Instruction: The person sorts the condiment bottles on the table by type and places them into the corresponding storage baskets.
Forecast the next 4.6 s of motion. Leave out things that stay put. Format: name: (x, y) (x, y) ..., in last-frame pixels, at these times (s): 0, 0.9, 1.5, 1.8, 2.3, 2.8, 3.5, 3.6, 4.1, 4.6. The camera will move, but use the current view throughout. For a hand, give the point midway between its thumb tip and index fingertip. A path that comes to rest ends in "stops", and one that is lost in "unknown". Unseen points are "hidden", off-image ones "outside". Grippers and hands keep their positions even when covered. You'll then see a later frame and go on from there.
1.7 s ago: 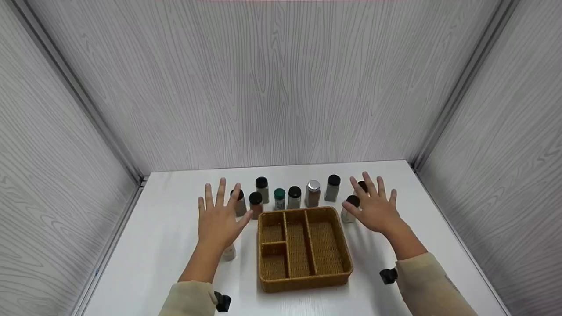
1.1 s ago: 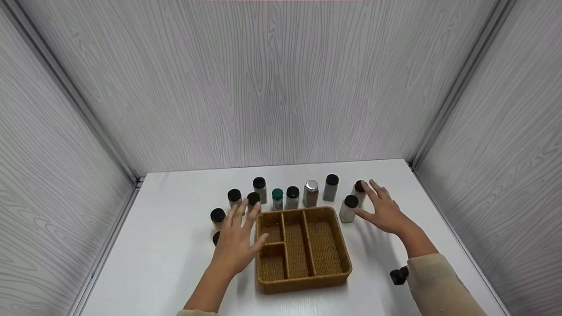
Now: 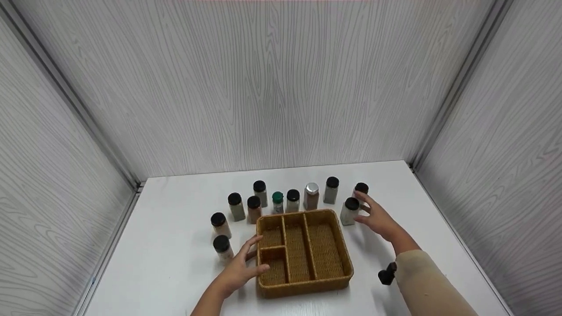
black-capped jar of white seasoning: (350, 212) (349, 211) (349, 213) (352, 210) (353, 204) (349, 205) (346, 205) (345, 205) (336, 205) (323, 206)
right hand: (350, 200) (344, 203) (344, 202) (348, 195) (351, 187) (345, 190) (340, 191) (339, 192) (329, 192) (315, 193)

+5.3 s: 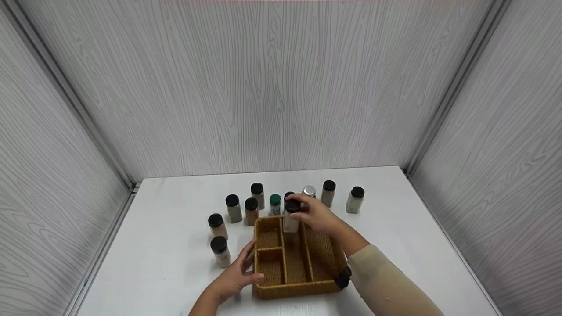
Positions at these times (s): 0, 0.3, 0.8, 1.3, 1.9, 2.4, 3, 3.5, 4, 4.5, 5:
black-capped jar of white seasoning: (292, 216) (280, 218) (271, 224) stops
right hand: (285, 203) (273, 206) (262, 213) (263, 218) (262, 220) (263, 219) (265, 219) (265, 217) (270, 215) (286, 205) (306, 196)

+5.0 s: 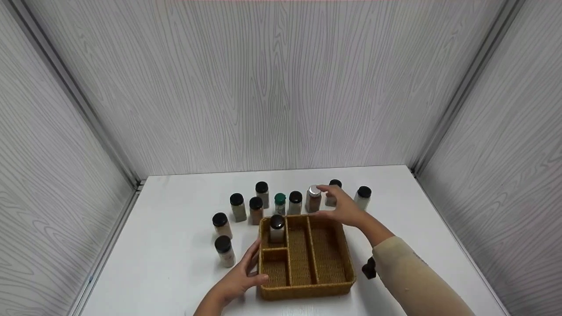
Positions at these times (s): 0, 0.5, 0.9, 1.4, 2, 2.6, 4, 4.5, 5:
right hand: (312, 196) (335, 187) (353, 179) (356, 183) (356, 188) (355, 191) (347, 188) (351, 187) (353, 186)

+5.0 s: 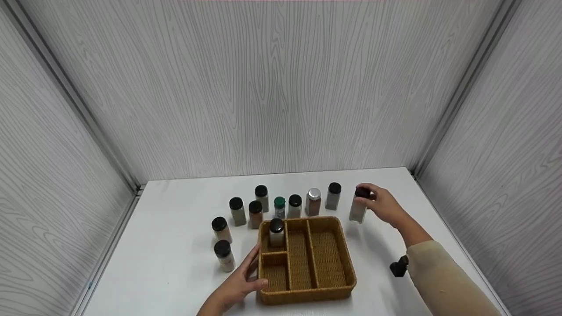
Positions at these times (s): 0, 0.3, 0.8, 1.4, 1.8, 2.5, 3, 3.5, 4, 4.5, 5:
black-capped jar of off-white seasoning: (359, 204) (357, 206) (349, 208) (333, 213) (325, 216) (306, 223) (299, 228) stops
right hand: (352, 189) (350, 191) (341, 194) (324, 199) (315, 202) (296, 211) (289, 218) stops

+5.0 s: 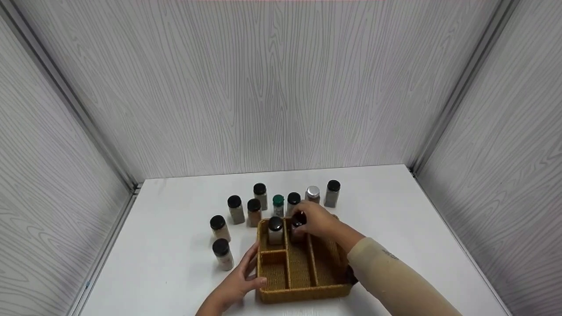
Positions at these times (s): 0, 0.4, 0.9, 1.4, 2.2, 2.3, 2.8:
right hand: (289, 220) (289, 219) (290, 218) (293, 217) (301, 201) (303, 198) (317, 188)

